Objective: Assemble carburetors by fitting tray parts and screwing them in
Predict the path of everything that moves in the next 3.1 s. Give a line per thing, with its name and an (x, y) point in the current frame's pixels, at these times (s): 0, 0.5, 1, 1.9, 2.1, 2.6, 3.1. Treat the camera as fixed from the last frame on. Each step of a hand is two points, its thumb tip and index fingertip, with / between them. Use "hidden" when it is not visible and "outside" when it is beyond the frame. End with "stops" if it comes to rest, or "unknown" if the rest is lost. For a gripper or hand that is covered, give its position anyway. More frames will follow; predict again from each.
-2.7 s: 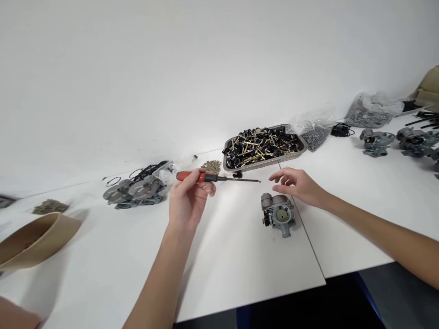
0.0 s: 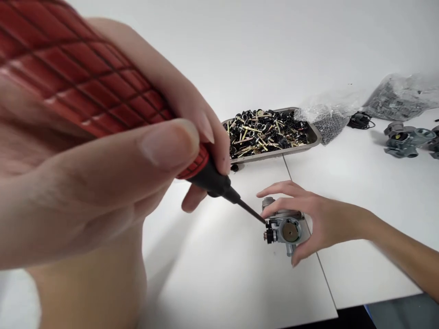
red-handled screwdriver: hidden hidden (255, 158) (280, 175) (287, 177) (314, 183) (327, 219)
small brass screw: hidden hidden (303, 218) hidden hidden (329, 284) hidden
right hand: (292, 270)/(262, 222) (278, 249)/(264, 233) (277, 251)/(264, 233) (280, 251)/(265, 233) (279, 253)/(265, 233) (282, 253)/(267, 234) (282, 258)/(266, 237)

